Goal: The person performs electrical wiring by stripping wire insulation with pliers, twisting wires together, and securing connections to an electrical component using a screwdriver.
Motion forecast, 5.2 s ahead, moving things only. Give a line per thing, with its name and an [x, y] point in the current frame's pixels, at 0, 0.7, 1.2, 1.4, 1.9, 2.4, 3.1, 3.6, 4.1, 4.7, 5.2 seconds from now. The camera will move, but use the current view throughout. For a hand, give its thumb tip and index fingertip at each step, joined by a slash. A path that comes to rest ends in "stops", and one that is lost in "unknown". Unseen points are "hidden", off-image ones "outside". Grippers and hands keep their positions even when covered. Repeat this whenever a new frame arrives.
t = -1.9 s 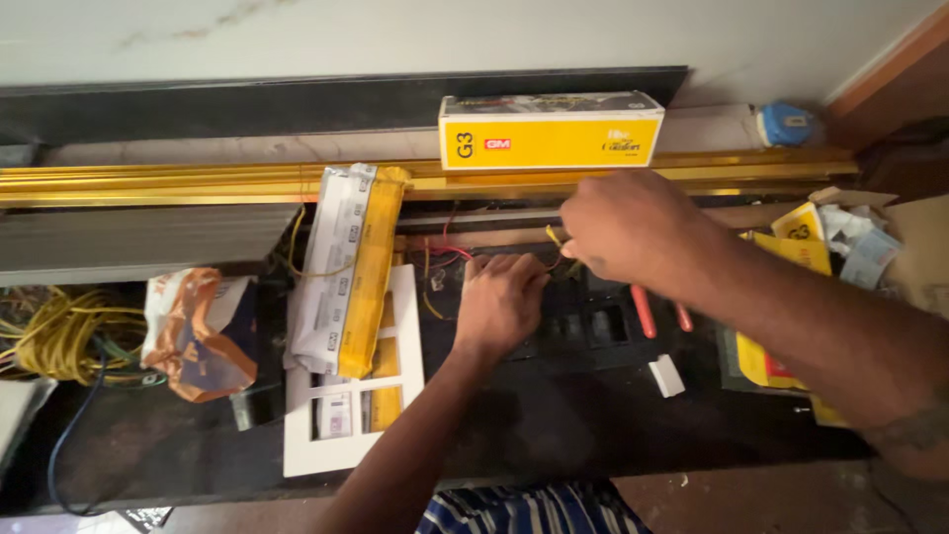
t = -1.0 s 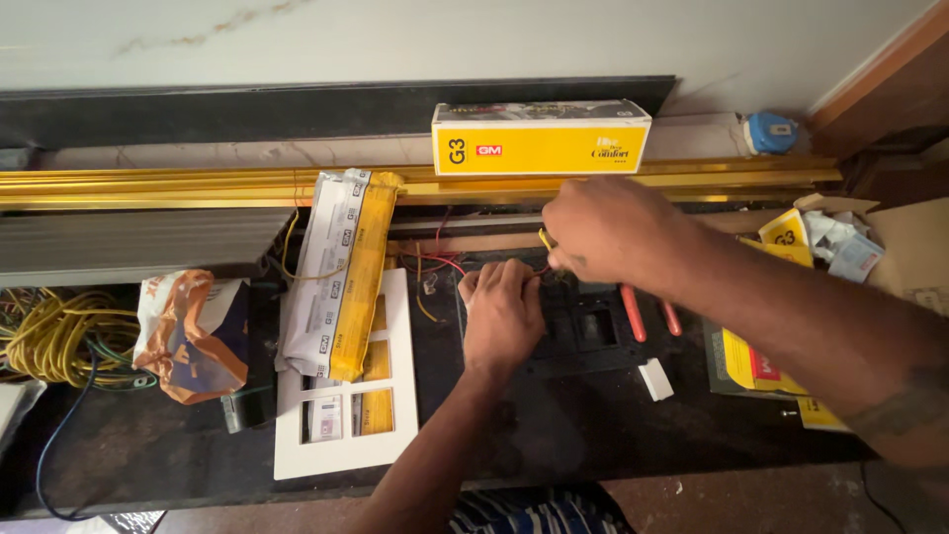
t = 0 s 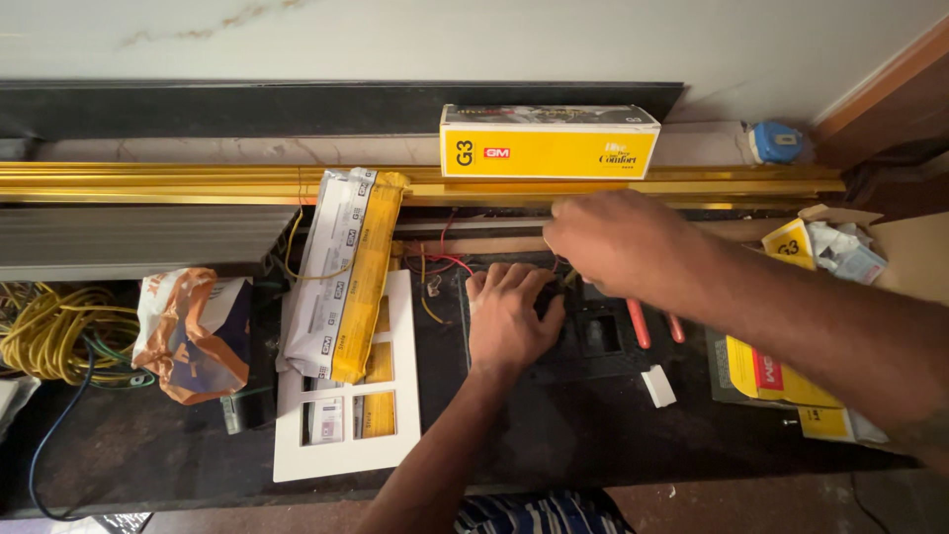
yellow-handled screwdriver: [572, 274] [570, 281] [568, 279] [568, 280] [564, 281] [582, 260] [587, 392] stops
red-handled pliers: [652, 314] [652, 314] [652, 314] [652, 314] [652, 314] [652, 314] [652, 314] [652, 314] [652, 314] [670, 277] [626, 330]
short red wire: hidden hidden hidden hidden hidden hidden [530, 286] [534, 304] [538, 306] [535, 301] [533, 298]
left hand: [558, 298]/[550, 272] [556, 301]/[548, 276] [554, 298]/[545, 275] [555, 297]/[545, 273] [554, 299]/[545, 276] [551, 300]/[539, 273] [537, 286]/[535, 280] [527, 293]/[527, 291] [528, 277]/[527, 276] [502, 278]/[515, 264] [514, 265]/[515, 267]
right hand: [576, 266]/[576, 252] [585, 283]/[602, 273] [600, 272]/[601, 264] [587, 282]/[596, 263] [587, 279]/[592, 266] [593, 275]/[618, 267] [564, 349]/[570, 342] [541, 327]/[553, 319] [621, 269]/[629, 265] [665, 275]/[643, 286] [609, 349]/[575, 330]

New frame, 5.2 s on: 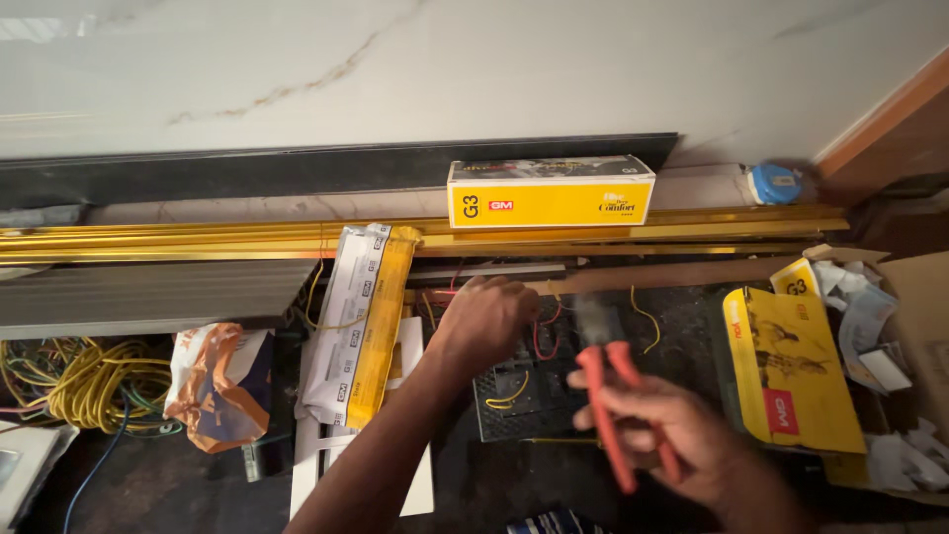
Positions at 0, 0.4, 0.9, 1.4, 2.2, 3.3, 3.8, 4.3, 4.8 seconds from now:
red-handled pliers: [614, 380] [565, 422] [556, 421] [564, 434] [591, 364] [591, 326] [596, 315] [621, 314] [619, 331]
short red wire: [543, 343] [526, 343] [527, 347] [537, 353] [533, 340] [534, 310] [547, 324] [548, 334] [575, 310]
left hand: [524, 311]/[525, 313] [530, 307]/[520, 306] [530, 324]/[525, 321] [531, 330]/[530, 326] [530, 301]/[536, 303] [573, 312]/[526, 322] [537, 296]/[532, 302] [553, 340]/[516, 352] [582, 319]/[581, 317]
right hand: [615, 393]/[583, 374] [570, 436]/[532, 401] [541, 407]/[523, 409] [543, 392]/[528, 415] [574, 388]/[572, 394] [581, 356]/[588, 350] [577, 338]/[579, 348] [600, 330]/[586, 337] [616, 371]/[618, 386]

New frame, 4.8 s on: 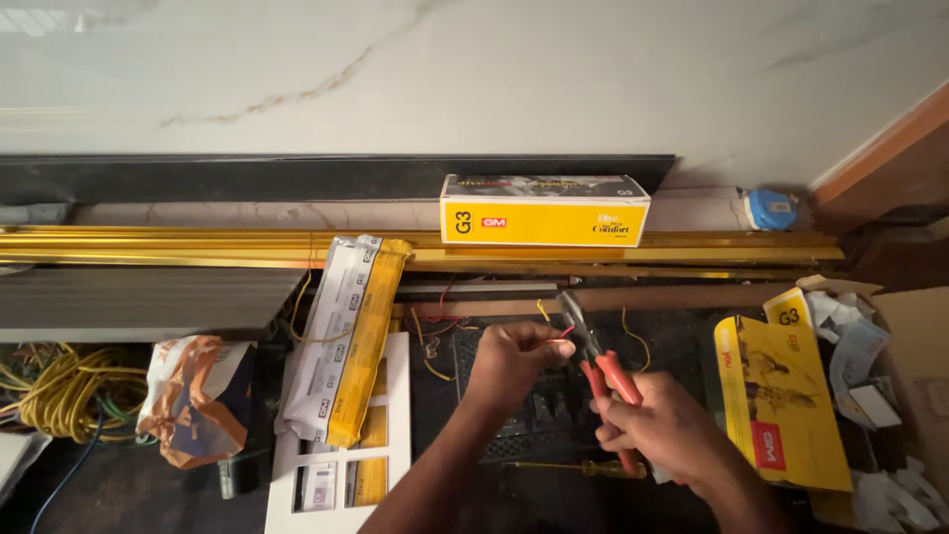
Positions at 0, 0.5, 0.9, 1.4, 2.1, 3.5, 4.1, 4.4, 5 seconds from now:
red-handled pliers: [601, 371] [599, 366] [594, 362] [598, 356] [619, 334] hidden [636, 349] stops
short red wire: [560, 337] [564, 336] [554, 329] [556, 339] [546, 320] [535, 322] [544, 326] [545, 329] [527, 331]
left hand: [568, 347]/[567, 343] [567, 339]/[564, 349] [562, 333]/[553, 353] [591, 355]/[546, 353] [567, 324]/[540, 346] [525, 321]/[532, 324] [534, 333]/[541, 330] [536, 335]/[538, 340] [523, 332]/[524, 330]
right hand: [601, 401]/[603, 415] [602, 394]/[618, 403] [592, 388]/[613, 400] [595, 381]/[615, 384] [609, 352]/[613, 365] [545, 332]/[545, 320] [551, 332]/[551, 321] [562, 335]/[558, 339] [538, 346]/[535, 321]

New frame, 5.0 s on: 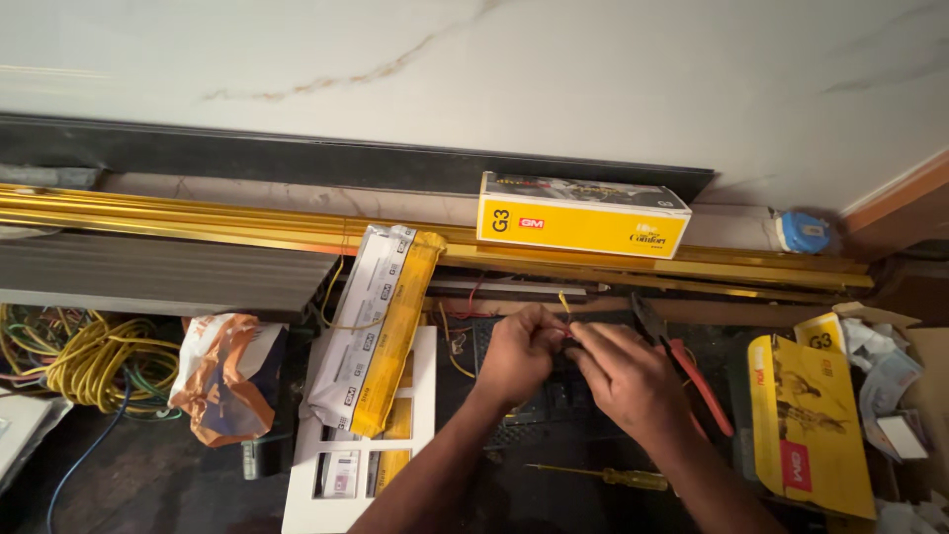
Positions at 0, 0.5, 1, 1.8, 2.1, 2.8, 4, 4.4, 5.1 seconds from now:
yellow-handled screwdriver: [603, 475] [603, 475] [603, 475] [603, 475] [603, 475] [603, 475] [623, 357] [618, 353] [605, 343]
short red wire: [565, 334] [567, 333] [560, 336] [558, 331] [560, 330] [546, 326] [554, 362] stops
left hand: [557, 334]/[559, 332] [555, 334]/[557, 335] [550, 333]/[553, 334] [549, 327]/[554, 335] [548, 324]/[552, 334] [539, 319]/[535, 313] [537, 351]/[534, 349] [540, 351]/[537, 352] [538, 359]/[534, 349]
right hand: [578, 350]/[577, 324] [583, 343]/[579, 338] [574, 330]/[572, 337] [567, 332]/[564, 336] [573, 337]/[571, 310] [557, 328]/[564, 323] [632, 376]/[627, 356] [610, 369]/[615, 340] [606, 360]/[599, 337]

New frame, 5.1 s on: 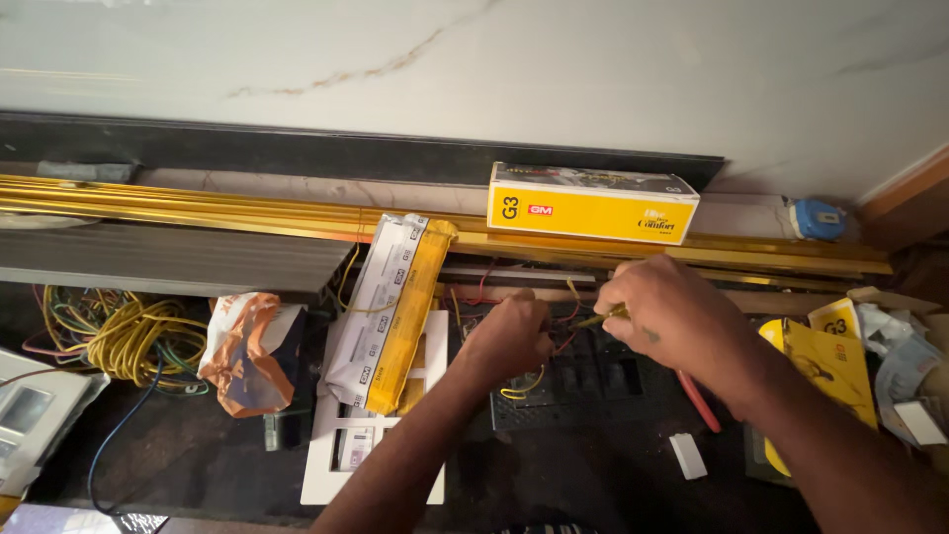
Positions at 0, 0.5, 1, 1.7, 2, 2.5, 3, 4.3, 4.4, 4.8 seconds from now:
yellow-handled screwdriver: [605, 316] [575, 331] [585, 318] [582, 322] [579, 317] [576, 320] [573, 321] [577, 325] stops
right hand: [606, 331]/[599, 310] [577, 321]/[594, 312] [588, 317]/[603, 310] [581, 318]/[594, 313] [582, 316]/[594, 310] [577, 316]/[590, 310] [580, 321]/[593, 312] [569, 314]/[584, 291] [571, 315]/[589, 299] [583, 311]/[587, 301]

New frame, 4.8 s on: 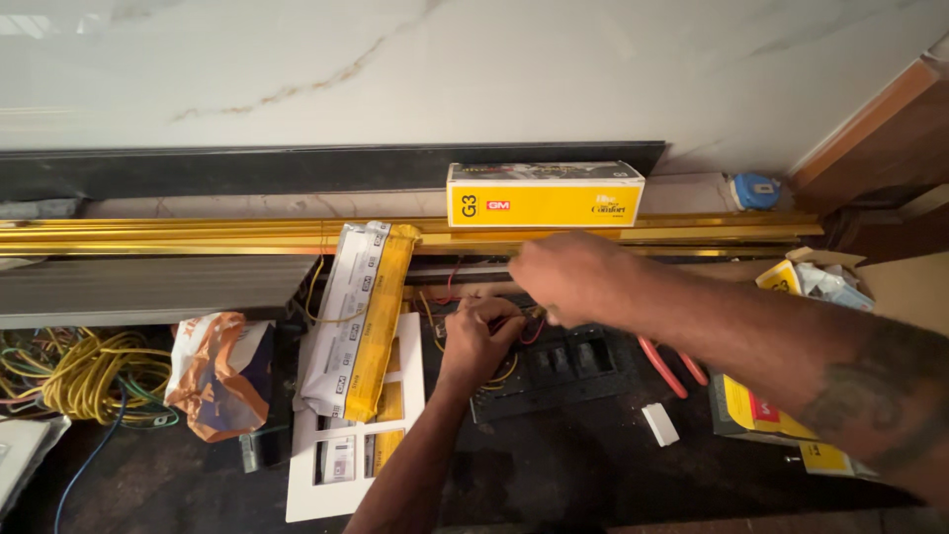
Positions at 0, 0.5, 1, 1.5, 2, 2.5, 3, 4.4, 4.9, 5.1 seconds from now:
yellow-handled screwdriver: [540, 313] [534, 308] hidden hidden hidden hidden hidden hidden [529, 299] [537, 377]
short red wire: [531, 334] [529, 330] [529, 330] [531, 331] [535, 331] [533, 335] [522, 328] [520, 329] [517, 325] [510, 324]
left hand: [522, 321]/[515, 314] [520, 320]/[513, 313] [519, 319]/[514, 312] [522, 318]/[516, 312] [525, 320]/[518, 313] [528, 320]/[522, 310] [511, 316]/[505, 311] [511, 316]/[505, 312] [507, 312]/[502, 303] [491, 329]/[484, 287]
right hand: [542, 297]/[545, 287] [537, 295]/[546, 283] [539, 298]/[544, 282] [559, 297]/[559, 292] [556, 297]/[557, 286] [546, 307]/[549, 301] [556, 306]/[559, 302] [534, 303]/[535, 290] [538, 305]/[553, 292] [568, 388]/[562, 362]

